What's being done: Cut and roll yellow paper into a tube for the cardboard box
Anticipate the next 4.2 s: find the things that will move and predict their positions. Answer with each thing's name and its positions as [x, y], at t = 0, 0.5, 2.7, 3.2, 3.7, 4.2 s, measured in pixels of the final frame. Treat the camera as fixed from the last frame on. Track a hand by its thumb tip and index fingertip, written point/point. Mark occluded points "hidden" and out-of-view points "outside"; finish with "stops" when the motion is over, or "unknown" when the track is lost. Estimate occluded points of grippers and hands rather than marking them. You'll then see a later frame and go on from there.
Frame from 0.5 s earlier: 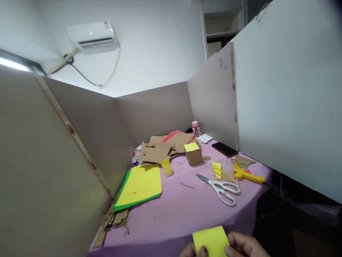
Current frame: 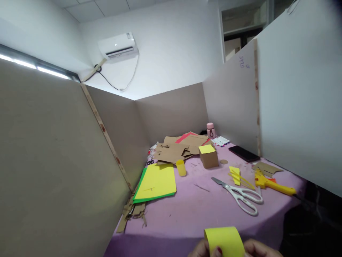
small yellow paper strip: hidden [208, 222] [168, 153] stops

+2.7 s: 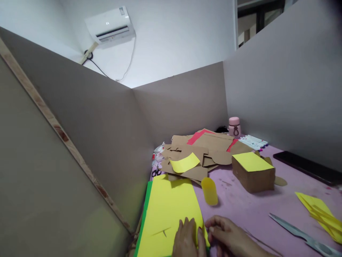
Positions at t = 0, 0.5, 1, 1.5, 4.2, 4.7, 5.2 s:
large yellow paper sheet: [171, 216] [172, 219] [175, 217] [172, 218] hidden outside outside
right hand: [204, 227]/[205, 228] [201, 226]/[207, 238] [201, 233]/[207, 244] [202, 232]/[203, 237] unknown

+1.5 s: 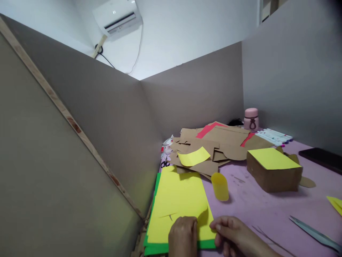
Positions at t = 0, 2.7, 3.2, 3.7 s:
large yellow paper sheet: [180, 207] hidden outside outside

